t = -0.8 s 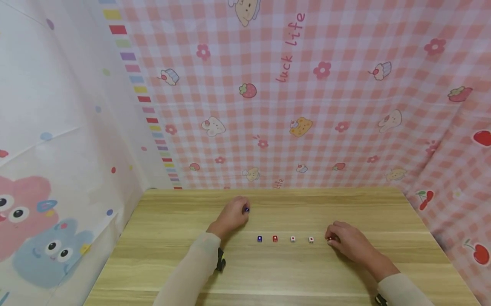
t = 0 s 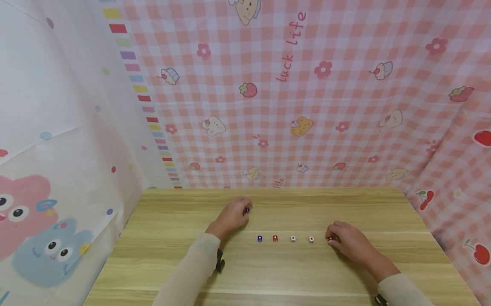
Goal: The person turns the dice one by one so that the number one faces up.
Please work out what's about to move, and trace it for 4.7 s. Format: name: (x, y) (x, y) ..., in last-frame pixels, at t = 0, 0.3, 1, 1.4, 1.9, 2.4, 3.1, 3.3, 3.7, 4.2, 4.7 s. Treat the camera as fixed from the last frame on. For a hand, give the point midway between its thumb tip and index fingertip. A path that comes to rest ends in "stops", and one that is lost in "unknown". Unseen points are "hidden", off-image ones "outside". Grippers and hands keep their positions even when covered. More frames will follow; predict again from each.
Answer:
blue die: (247, 210) (248, 210) (248, 210) (247, 211) (247, 212) (247, 212) (246, 212) (246, 213) (246, 220) (242, 233) (243, 238)
left hand: (248, 208) (248, 208) (248, 209) (248, 210) (247, 210) (246, 211) (247, 211) (246, 212) (246, 218) (244, 231) (245, 235)

